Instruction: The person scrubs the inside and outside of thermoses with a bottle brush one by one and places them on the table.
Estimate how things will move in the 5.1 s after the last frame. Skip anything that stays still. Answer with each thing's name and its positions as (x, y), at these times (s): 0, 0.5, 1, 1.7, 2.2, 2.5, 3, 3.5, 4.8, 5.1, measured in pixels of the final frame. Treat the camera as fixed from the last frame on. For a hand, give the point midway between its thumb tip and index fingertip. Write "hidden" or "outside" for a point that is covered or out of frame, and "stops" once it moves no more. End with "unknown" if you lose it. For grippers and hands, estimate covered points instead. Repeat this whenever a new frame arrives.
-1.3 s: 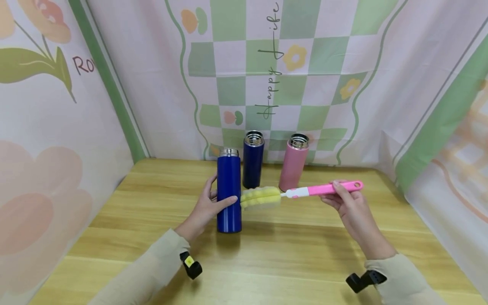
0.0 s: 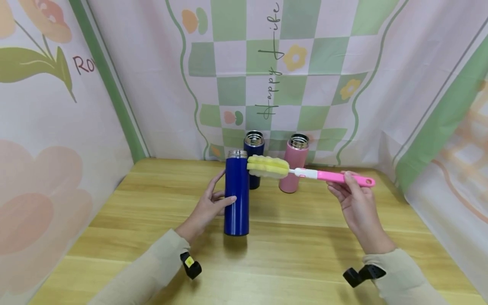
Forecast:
blue thermos: (236, 194) (232, 189) (230, 186) (228, 187) (232, 190) (234, 193) (238, 196) (237, 191) (224, 181) (224, 180)
pink-handled sponge bottle brush: (310, 174) (305, 188) (304, 204) (301, 202) (306, 190) (307, 185) (313, 173) (310, 182) (305, 206) (297, 208)
left hand: (239, 182) (233, 178) (229, 176) (233, 179) (237, 183) (240, 184) (243, 186) (240, 182) (227, 173) (227, 173)
right hand: (354, 174) (346, 182) (344, 189) (341, 188) (346, 182) (349, 179) (357, 174) (353, 179) (344, 191) (337, 194)

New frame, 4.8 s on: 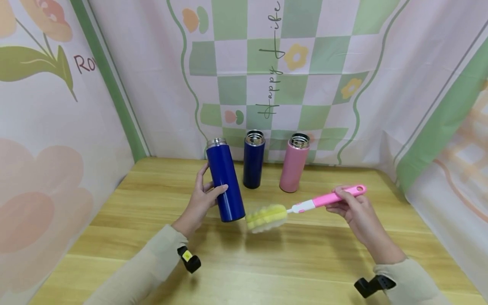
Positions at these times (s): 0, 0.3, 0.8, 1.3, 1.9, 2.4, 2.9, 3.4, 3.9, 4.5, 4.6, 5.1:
blue thermos: (225, 180) (225, 180) (228, 177) (225, 178) (226, 179) (226, 178) (224, 178) (223, 177) (218, 168) (215, 163) stops
pink-handled sponge bottle brush: (306, 206) (297, 208) (279, 210) (287, 207) (288, 210) (276, 211) (287, 208) (287, 209) (289, 207) (295, 206) stops
left hand: (228, 173) (227, 172) (229, 170) (227, 171) (229, 173) (228, 171) (227, 172) (229, 173) (227, 167) (223, 164) stops
right hand: (345, 191) (337, 193) (318, 197) (325, 195) (327, 196) (314, 197) (325, 194) (326, 195) (327, 194) (334, 194) stops

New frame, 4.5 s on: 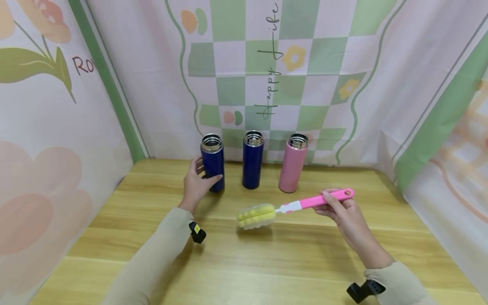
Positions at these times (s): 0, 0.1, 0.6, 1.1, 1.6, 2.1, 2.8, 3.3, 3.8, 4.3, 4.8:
blue thermos: (252, 160) (252, 160) (252, 160) (252, 160) (252, 160) (252, 160) (252, 160) (252, 160) (252, 161) (252, 168) (248, 175)
pink-handled sponge bottle brush: (294, 206) (295, 206) (296, 206) (297, 207) (301, 207) (304, 206) (310, 207) (311, 207) (315, 204) (317, 202) (321, 201)
left hand: (223, 165) (222, 164) (222, 163) (221, 161) (221, 160) (220, 160) (253, 165) (261, 159) (260, 158) (261, 165) (258, 173)
right hand: (332, 194) (333, 194) (334, 195) (334, 196) (337, 196) (339, 195) (346, 196) (348, 197) (354, 194) (358, 191) (362, 191)

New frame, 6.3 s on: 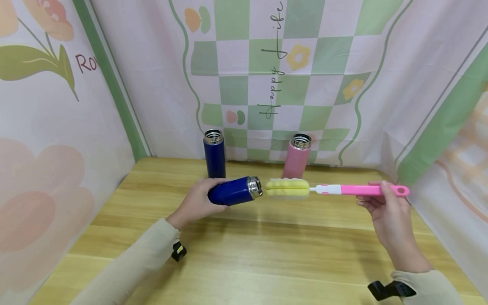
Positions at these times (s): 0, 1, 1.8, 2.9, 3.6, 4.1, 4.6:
blue thermos: (235, 191) (239, 198) (241, 201) (244, 200) (248, 202) (257, 204) (250, 203)
pink-handled sponge bottle brush: (335, 189) (323, 193) (307, 194) (296, 196) (292, 198) (285, 198) (290, 196)
left hand: (239, 194) (245, 200) (247, 203) (249, 202) (254, 203) (262, 205) (255, 205)
right hand: (385, 184) (369, 187) (351, 185) (338, 188) (331, 191) (311, 191) (332, 186)

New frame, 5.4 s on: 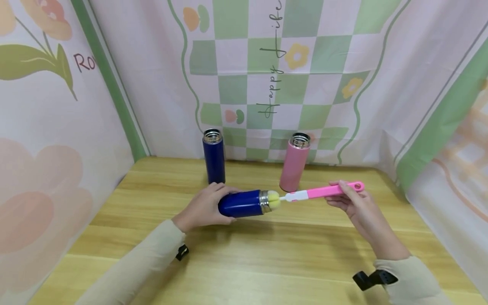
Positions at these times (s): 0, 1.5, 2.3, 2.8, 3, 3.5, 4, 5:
blue thermos: (244, 203) (246, 201) (257, 204) (257, 204) (253, 202) (250, 201) (247, 202) (236, 197)
pink-handled sponge bottle brush: (302, 195) (295, 194) (286, 197) (288, 196) (288, 195) (297, 193) (312, 192) (329, 195)
left hand: (248, 206) (250, 203) (262, 205) (262, 205) (258, 204) (254, 203) (252, 203) (241, 199)
right hand: (345, 184) (336, 186) (310, 190) (318, 188) (328, 186) (338, 183) (353, 183) (370, 185)

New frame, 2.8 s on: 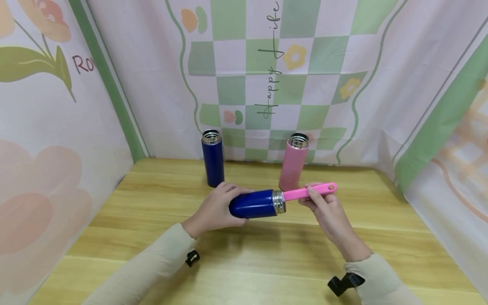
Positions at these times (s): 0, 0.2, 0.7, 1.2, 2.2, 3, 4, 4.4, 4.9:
blue thermos: (256, 204) (252, 202) (248, 201) (246, 202) (235, 198) (238, 202) (241, 205) (240, 200) (239, 196)
pink-handled sponge bottle brush: (287, 196) (287, 195) (296, 193) (310, 192) (327, 195) (321, 195) (323, 185) (324, 188) (324, 194)
left hand: (261, 205) (257, 204) (253, 203) (251, 204) (240, 200) (244, 205) (246, 206) (246, 202) (244, 199)
right hand: (317, 188) (326, 185) (336, 183) (351, 183) (368, 184) (364, 183) (366, 180) (366, 182) (366, 184)

